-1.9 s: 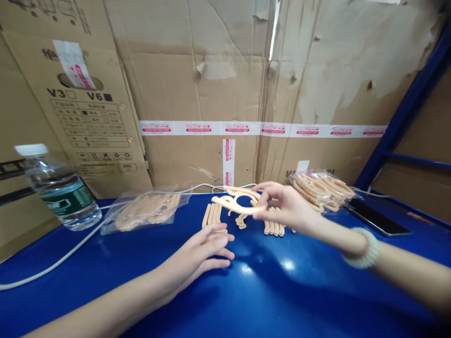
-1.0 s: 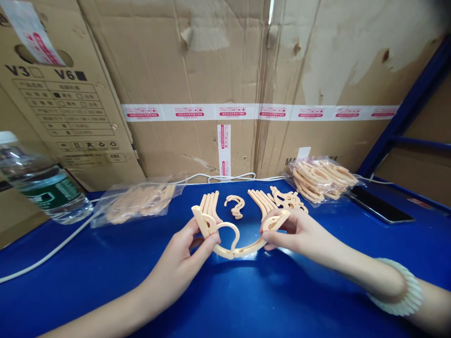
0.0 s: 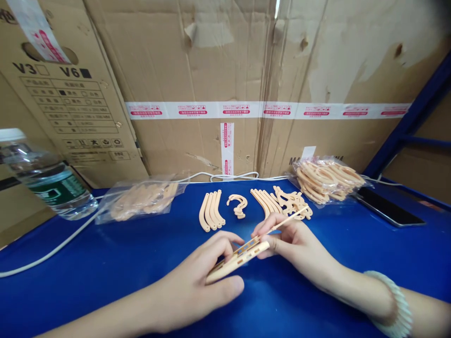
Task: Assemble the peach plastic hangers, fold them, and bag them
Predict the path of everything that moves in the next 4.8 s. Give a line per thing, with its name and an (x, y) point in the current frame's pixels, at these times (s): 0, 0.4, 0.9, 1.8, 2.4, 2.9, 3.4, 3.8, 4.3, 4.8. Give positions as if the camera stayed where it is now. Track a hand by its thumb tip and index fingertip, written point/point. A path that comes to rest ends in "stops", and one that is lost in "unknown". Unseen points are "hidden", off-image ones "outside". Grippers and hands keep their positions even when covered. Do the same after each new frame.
peach hanger arm: (233, 257) (215, 283) (206, 298) (185, 332) (203, 271) (210, 270) (214, 269) (217, 255) stops
peach hanger arm: (238, 262) (219, 311) (218, 325) (213, 331) (232, 267) (240, 257) (243, 242) (265, 236) (278, 239) (282, 199)
peach hanger hook: hidden hidden hidden hidden (215, 258) (224, 250) (231, 242) (238, 239) (238, 236) (234, 235)
small peach hanger clip: (288, 220) (285, 246) (303, 308) (290, 331) (302, 199) hidden hidden hidden hidden hidden
small peach hanger clip: hidden hidden hidden hidden hidden (215, 242) (211, 242) (215, 232) (211, 230) (210, 226)
left hand: (241, 273)/(229, 272) (250, 262)/(250, 265) (242, 271)/(237, 294) (242, 267)/(236, 296) (226, 229)/(230, 221) (226, 236)/(230, 217) (208, 213)/(229, 219) (232, 235)/(239, 249) (232, 231)/(237, 257) (229, 226)/(224, 248)
right hand: (259, 237)/(263, 236) (257, 256)/(249, 262) (268, 288)/(245, 277) (278, 307)/(247, 287) (299, 202)/(295, 197) (277, 222)/(267, 205) (256, 287)/(240, 279) (259, 265)/(253, 267) (262, 261)/(266, 277) (271, 225)/(260, 230)

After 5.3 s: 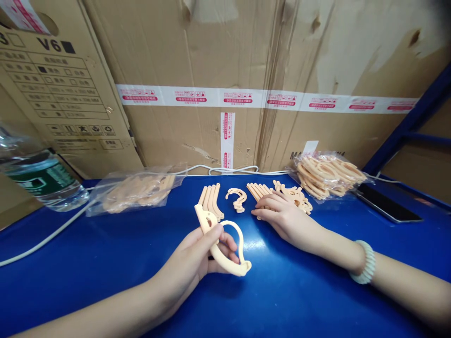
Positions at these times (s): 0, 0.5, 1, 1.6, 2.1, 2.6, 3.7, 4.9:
peach hanger arm: (216, 251) (226, 245) (227, 228) (231, 248) (229, 256) (215, 242) (233, 261) (217, 260)
peach hanger hook: (237, 231) (250, 230) (248, 253) hidden hidden (205, 280) (242, 234) (266, 240)
small peach hanger clip: (211, 221) (231, 216) (241, 223) (275, 271) (266, 258) (293, 189) hidden hidden
left hand: (231, 222)/(229, 243) (238, 238)/(240, 229) (227, 239)/(243, 223) (229, 253)/(240, 240) (233, 255)/(234, 250) (227, 227)/(228, 236) (231, 225)/(226, 221) (243, 276)/(243, 290)
right hand: (263, 215)/(251, 215) (266, 265)/(249, 263) (269, 256)/(247, 228) (250, 249)/(248, 265) (251, 266)/(271, 291) (292, 192)/(289, 205) (256, 290)/(238, 266) (251, 299)/(250, 276)

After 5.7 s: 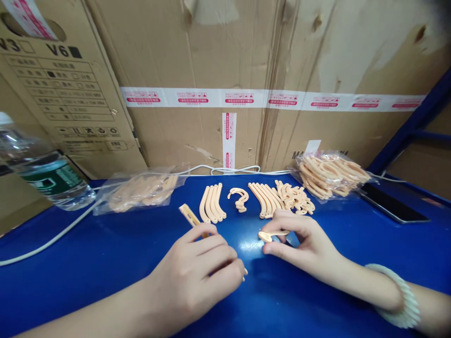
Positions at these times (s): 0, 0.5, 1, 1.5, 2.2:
peach hanger arm: (204, 233) (196, 201) (193, 197) (195, 194) (195, 194)
peach hanger hook: (273, 235) (265, 231) (238, 195) stops
left hand: (237, 264)/(238, 277) (193, 215)/(207, 220) (208, 224)/(216, 207) (224, 246)/(228, 211) (223, 224)/(226, 197)
right hand: (259, 251)/(261, 244) (259, 240)/(256, 235) (241, 205)/(238, 202) (265, 205)/(250, 192) (256, 257)/(251, 207)

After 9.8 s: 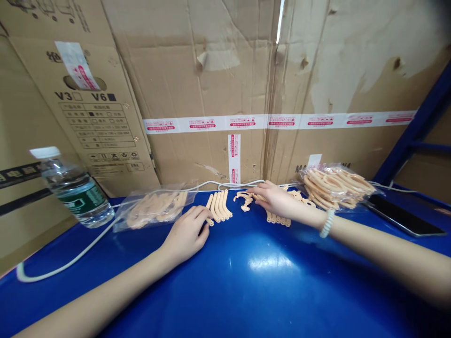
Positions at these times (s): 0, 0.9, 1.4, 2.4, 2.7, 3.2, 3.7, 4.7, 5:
peach hanger arm: (208, 209) (208, 218) (222, 234) (226, 243) (228, 249) (230, 253) (231, 255) (230, 242) (217, 233)
peach hanger hook: (246, 196) (251, 199) (253, 228) (262, 217) (257, 221) (258, 223) (262, 226) (257, 228) (254, 220)
left hand: (205, 223)/(214, 221) (210, 223)/(213, 230) (214, 236)/(229, 239) (240, 247)/(232, 247) (240, 252)/(236, 261) (244, 256)/(240, 267) (248, 259)/(240, 268) (256, 265)/(238, 248) (249, 250)/(234, 241)
right hand: (257, 201)/(247, 195) (260, 199)/(254, 196) (261, 239)/(255, 231) (259, 239)/(263, 243) (258, 242)/(262, 244) (256, 246)/(264, 251) (255, 247)/(267, 250) (254, 251)/(261, 251) (271, 218)/(266, 217)

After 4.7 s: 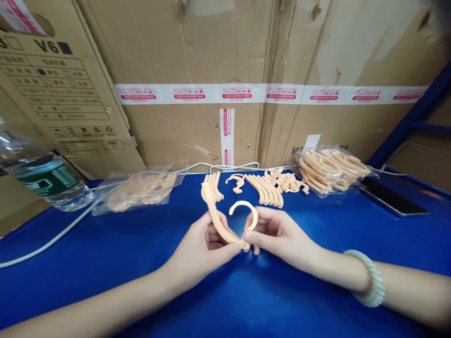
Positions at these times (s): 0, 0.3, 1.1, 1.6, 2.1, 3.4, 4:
peach hanger arm: (219, 224) (205, 215) (199, 213) (203, 216) (203, 218) (213, 228) (201, 211)
peach hanger arm: (257, 188) (257, 187) (256, 187) (250, 198) (256, 195) (260, 219) (265, 223)
peach hanger hook: (248, 209) (244, 201) (237, 198) (221, 204) (221, 212) (229, 228) (218, 202)
left hand: (245, 247)/(227, 230) (238, 233)/(223, 223) (241, 229)/(232, 225) (240, 234)/(230, 227) (241, 240)/(233, 233) (241, 259)/(238, 249) (234, 234)/(225, 229)
right hand: (244, 234)/(251, 233) (263, 200)/(258, 199) (263, 198)/(256, 203) (269, 193)/(263, 195) (258, 218)/(255, 191) (247, 247)/(248, 235) (265, 228)/(269, 221)

